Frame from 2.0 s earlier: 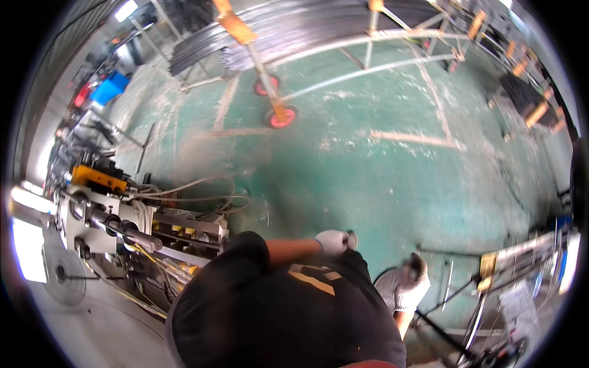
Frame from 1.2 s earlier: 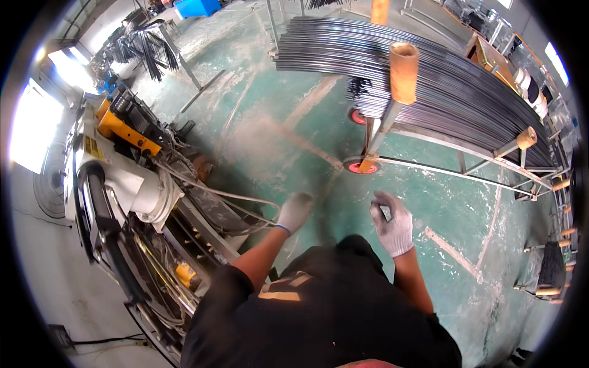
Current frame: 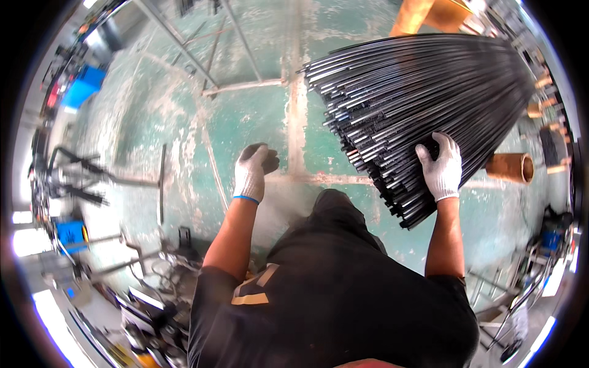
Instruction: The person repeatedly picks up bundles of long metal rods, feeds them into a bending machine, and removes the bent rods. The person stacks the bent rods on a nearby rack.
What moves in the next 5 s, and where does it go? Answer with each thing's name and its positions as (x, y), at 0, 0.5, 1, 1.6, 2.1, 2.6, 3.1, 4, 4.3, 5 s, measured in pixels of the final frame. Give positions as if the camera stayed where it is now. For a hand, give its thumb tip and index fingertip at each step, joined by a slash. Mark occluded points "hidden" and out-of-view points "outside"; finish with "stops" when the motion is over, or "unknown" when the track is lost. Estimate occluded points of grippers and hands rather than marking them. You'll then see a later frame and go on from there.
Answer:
bundle of long black metal rods: hidden hidden hidden hidden (432, 93) (393, 109) (222, 147) (147, 302) (176, 333) (180, 335)
left hand: (262, 147)/(267, 146) (247, 92)/(249, 95) (337, 56)/(334, 57) (310, 36)/(312, 38) (308, 52)/(314, 53) (301, 85)/(304, 92) (317, 124)/(303, 131) (228, 358)/(227, 359) outside outside
right hand: (422, 149)/(438, 135) (411, 131)/(444, 124) (393, 87)/(428, 118) (411, 117)/(408, 136) (397, 114)/(405, 127) (316, 154)/(311, 173) (138, 200)/(132, 202) (123, 283)/(125, 288) (138, 320)/(142, 320) (153, 331)/(157, 329)

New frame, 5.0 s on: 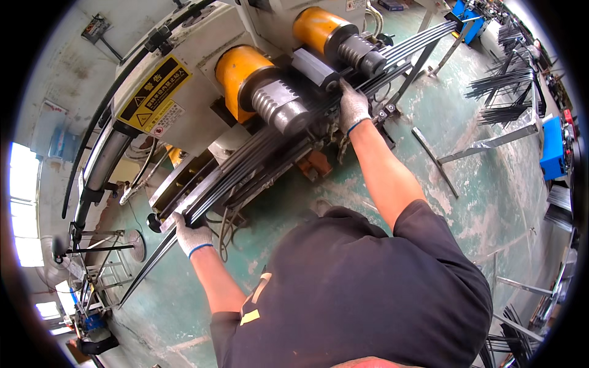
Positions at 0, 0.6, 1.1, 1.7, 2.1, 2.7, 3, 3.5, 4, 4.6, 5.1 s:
bundle of long black metal rods: (313, 118) (313, 109) (324, 108) (323, 100) (281, 135) (250, 156) (231, 172) (252, 164) (339, 128) stops
left hand: (172, 213)/(179, 207) (166, 220)/(171, 210) (176, 214)/(178, 204) (189, 205)/(200, 189) (150, 263)/(152, 243) (125, 297)/(129, 290) (125, 296)/(128, 288) (123, 290)/(128, 282) (173, 287)/(181, 278) (205, 235)/(214, 226) (170, 247)/(181, 229)
right hand: (344, 79)/(341, 80) (334, 86)/(331, 87) (342, 77)/(334, 88) (356, 110)/(357, 98) (362, 148)/(363, 147) (362, 200)/(361, 208) (328, 192)/(329, 199) (339, 202)/(341, 205) (336, 183)/(341, 188) (350, 176)/(354, 180) (347, 112)/(343, 110)

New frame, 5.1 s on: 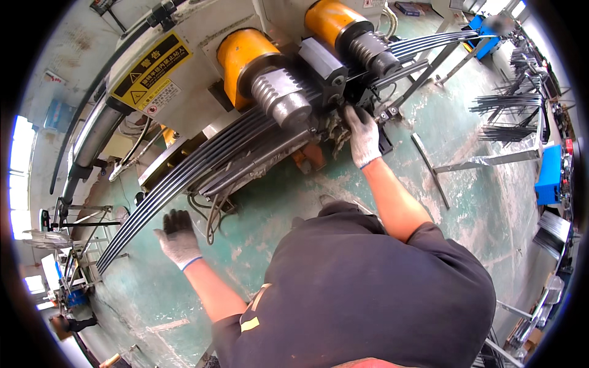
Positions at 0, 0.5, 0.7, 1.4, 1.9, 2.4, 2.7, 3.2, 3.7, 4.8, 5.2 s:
bundle of long black metal rods: (315, 99) (313, 91) (315, 91) (310, 93) (302, 94) (303, 93) (305, 92) (303, 93) (313, 99) (305, 102) (344, 119)
left hand: (154, 230)/(167, 211) (130, 219)/(136, 202) (107, 214)/(113, 200) (57, 59)/(69, 41) outside outside outside outside outside outside (191, 46)/(165, 40)
right hand: (350, 110)/(347, 108) (346, 68)/(340, 69) (347, 69)/(341, 67) (335, 68)/(335, 66) (331, 75)/(333, 65) (328, 81)/(336, 65) (340, 67)/(345, 59) (336, 66)/(338, 62) (335, 89)/(330, 70) (334, 84)/(327, 76) (360, 96)/(352, 89)

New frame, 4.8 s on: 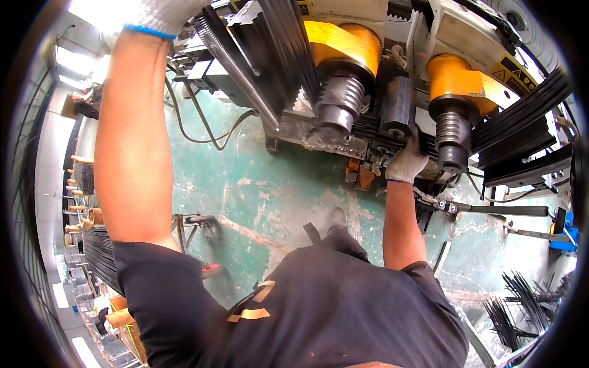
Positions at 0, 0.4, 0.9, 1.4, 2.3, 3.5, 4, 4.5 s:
bundle of long black metal rods: (375, 127) (367, 187) (239, 276) (169, 367) hidden hidden hidden hidden
bundle of long black metal rods: hidden hidden hidden hidden hidden (137, 300) (174, 302) (226, 283)
left hand: outside (199, 37)/(194, 24) (157, 345)/(153, 344) outside outside (146, 311)/(150, 309) (143, 285)/(144, 282) (132, 261)/(134, 256)
right hand: (415, 138)/(417, 127) (422, 167)/(423, 156) (274, 176)/(266, 160) (133, 335)/(127, 321) (159, 329)/(153, 317) (162, 310)/(168, 306) (285, 320)/(283, 320) (374, 278)/(376, 266)

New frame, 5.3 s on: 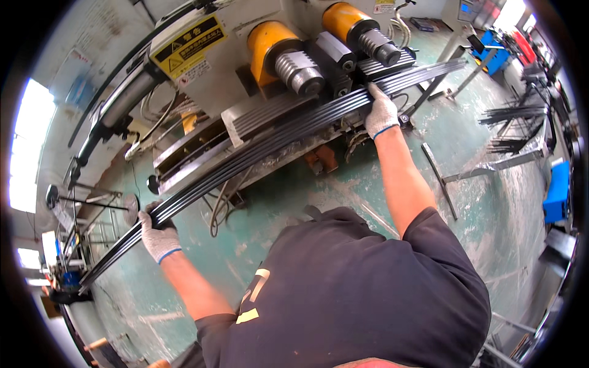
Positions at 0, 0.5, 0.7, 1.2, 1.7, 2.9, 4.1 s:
bundle of long black metal rods: (299, 127) (325, 88) (334, 86) (339, 85) (347, 88) (240, 128) (333, 89)
left hand: (139, 212)/(149, 205) (188, 151)/(195, 145) (176, 158)/(184, 148) (187, 153)/(198, 143) (198, 150)/(205, 145) (109, 241)/(112, 233) (115, 247)/(122, 237)
right hand: (374, 83)/(368, 83) (350, 73)/(345, 74) (360, 69)/(352, 71) (360, 89)/(362, 89) (374, 127)/(370, 112) (346, 191)/(344, 197) (321, 181)/(325, 185)

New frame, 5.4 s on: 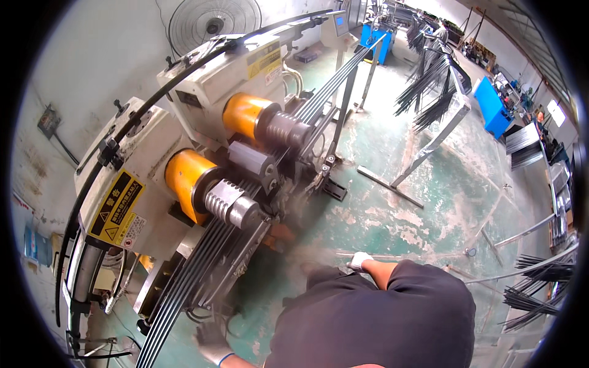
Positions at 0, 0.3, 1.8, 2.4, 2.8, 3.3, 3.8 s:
bundle of long black metal rods: (258, 177) (258, 177) (234, 185) (234, 179) (234, 180) (235, 179) (246, 186)
left hand: (188, 336)/(191, 324) (153, 347)/(144, 336) (107, 94)/(102, 90) (105, 101)/(103, 94) (107, 103)/(99, 90) (107, 106)/(99, 91) (124, 136)/(118, 114)
right hand: (344, 263)/(352, 262) (318, 242)/(321, 239) (261, 150)/(259, 147) (259, 151)/(256, 149) (259, 159)/(254, 151) (260, 153)/(258, 148) (259, 165)/(257, 163)

